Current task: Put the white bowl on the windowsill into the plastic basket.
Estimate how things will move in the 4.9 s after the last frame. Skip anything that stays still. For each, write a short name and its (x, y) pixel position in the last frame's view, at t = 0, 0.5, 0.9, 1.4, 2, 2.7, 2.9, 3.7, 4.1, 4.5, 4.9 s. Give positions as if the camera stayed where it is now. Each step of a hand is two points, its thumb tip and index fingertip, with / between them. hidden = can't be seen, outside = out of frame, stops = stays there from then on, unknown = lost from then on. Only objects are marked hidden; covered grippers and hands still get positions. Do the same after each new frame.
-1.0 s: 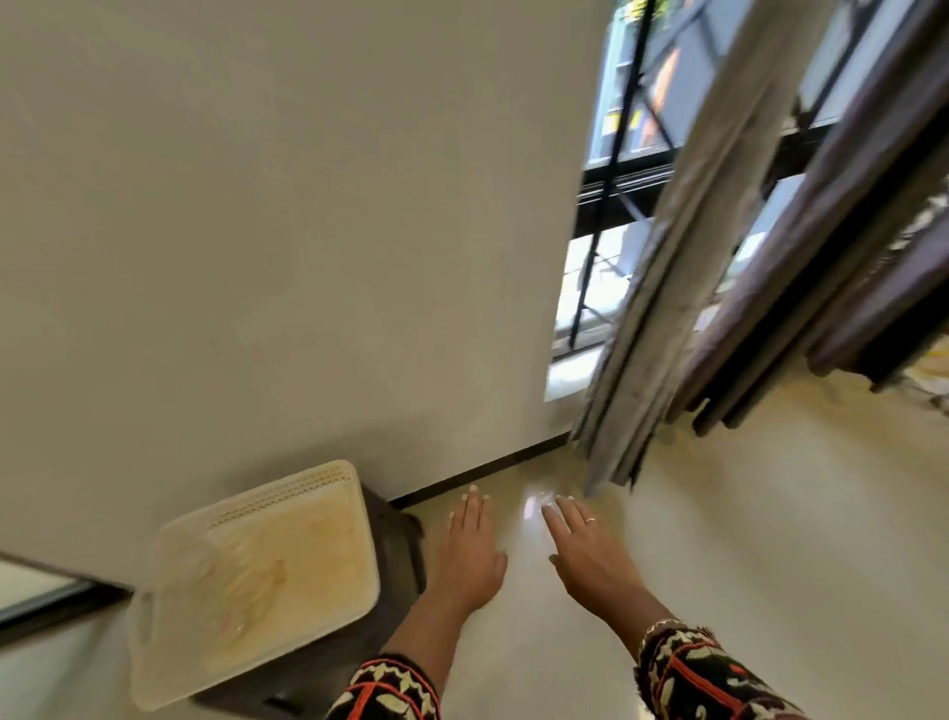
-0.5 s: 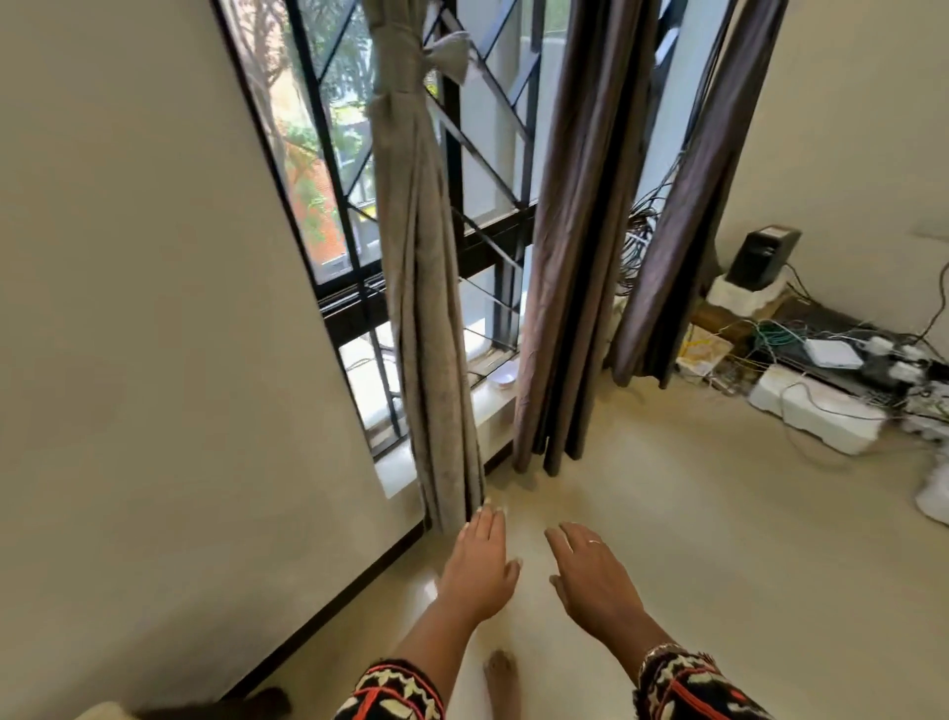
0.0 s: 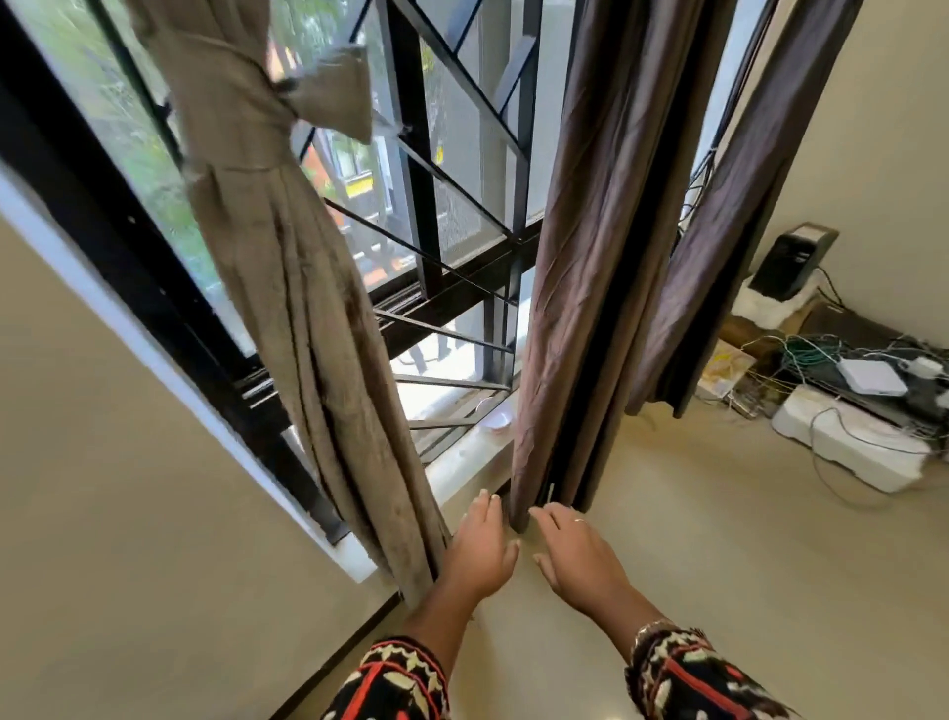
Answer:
small white bowl: (498, 423) (498, 423) (498, 423) (496, 420) (506, 449) (495, 374) (502, 368) (544, 572) outside outside outside
left hand: (518, 532)/(497, 482) (489, 446)/(464, 418) (484, 436)/(466, 420) (494, 434)/(482, 432) (507, 450)/(498, 443) (499, 383)/(483, 372) (504, 388)/(489, 365) (523, 641)/(511, 570) outside outside outside
right hand: (536, 595)/(534, 536) (496, 453)/(494, 427) (482, 433)/(487, 418) (514, 420)/(517, 406) (523, 449)/(518, 445) (525, 379)/(509, 369) (537, 384)/(520, 369) (598, 630)/(573, 580) outside outside outside

